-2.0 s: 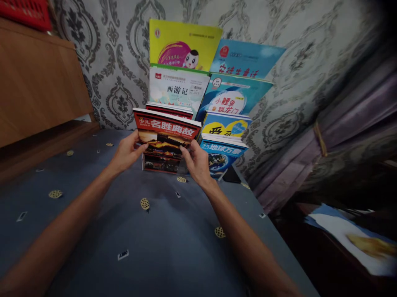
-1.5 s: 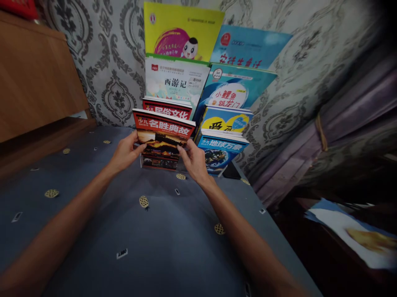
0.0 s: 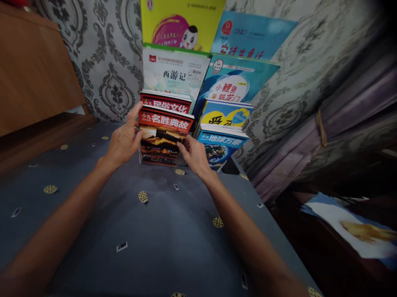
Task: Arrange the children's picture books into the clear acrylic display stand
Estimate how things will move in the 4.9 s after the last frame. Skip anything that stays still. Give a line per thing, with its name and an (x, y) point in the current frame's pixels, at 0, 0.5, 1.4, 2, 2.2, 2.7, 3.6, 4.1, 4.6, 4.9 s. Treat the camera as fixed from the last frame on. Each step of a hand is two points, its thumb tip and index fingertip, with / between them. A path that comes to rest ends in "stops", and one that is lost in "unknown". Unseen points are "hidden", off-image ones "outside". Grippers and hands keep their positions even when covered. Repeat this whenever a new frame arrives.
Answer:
left hand: (150, 131)/(140, 104) (147, 131)/(143, 109) (139, 134)/(146, 115) (135, 135)/(144, 117) (135, 133)/(144, 117) (136, 132)/(143, 118) (140, 129)/(144, 119) (144, 131)/(144, 119) (145, 133)/(146, 122) (145, 133)/(146, 124)
right hand: (178, 143)/(180, 146) (180, 144)/(179, 141) (179, 147)/(178, 147) (177, 144)/(178, 148) (178, 140)/(178, 145) (177, 141)/(177, 146) (180, 135)/(179, 142) (181, 135)/(180, 141) (179, 141)/(178, 143) (179, 141)/(177, 144)

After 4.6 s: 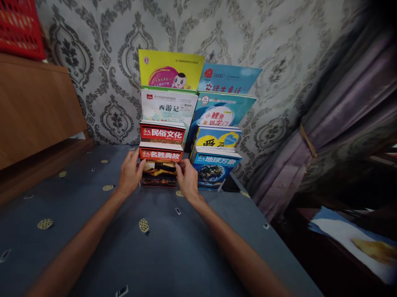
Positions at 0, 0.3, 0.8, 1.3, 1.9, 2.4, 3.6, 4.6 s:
left hand: (144, 159)/(145, 148) (144, 159)/(145, 150) (144, 160)/(145, 149) (144, 159)/(145, 151) (144, 159)/(145, 152) (145, 159)/(146, 153) (146, 162)/(146, 152) (142, 156)/(138, 137)
right hand: (177, 164)/(176, 166) (177, 164)/(175, 167) (176, 165)/(174, 165) (177, 165)/(174, 165) (172, 166)/(176, 152) (174, 166)/(176, 151) (169, 159)/(174, 147) (174, 147)/(182, 137)

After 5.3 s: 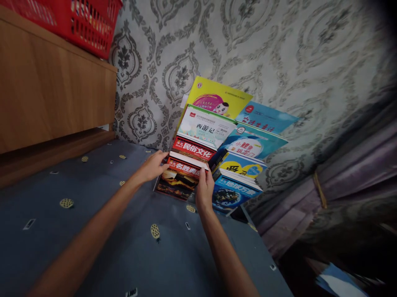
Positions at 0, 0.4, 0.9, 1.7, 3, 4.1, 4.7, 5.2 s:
black smartphone: (239, 215) (239, 215) (239, 215) (239, 215) (241, 206) (251, 239) (252, 241) hidden
left hand: (168, 164)/(174, 158) (169, 165)/(173, 150) (173, 159)/(180, 158) unknown
right hand: (203, 167)/(202, 160) (205, 167)/(205, 160) (213, 168)/(208, 159) (222, 228)/(212, 222) (233, 210)/(246, 208) (245, 246)/(259, 239) (243, 244)/(257, 237) (246, 203)/(246, 190)

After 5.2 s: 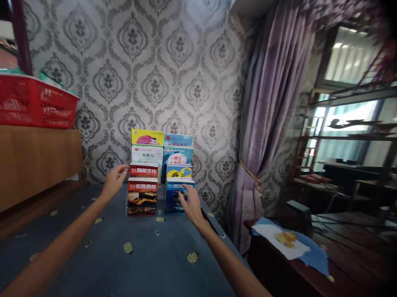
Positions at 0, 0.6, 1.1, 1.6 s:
left hand: (126, 170)/(129, 167) (134, 152)/(135, 148) (135, 153)/(135, 151) (139, 143)/(140, 135)
right hand: (181, 193)/(181, 185) (160, 162)/(162, 156) (159, 163)/(160, 158) (178, 152)/(177, 147)

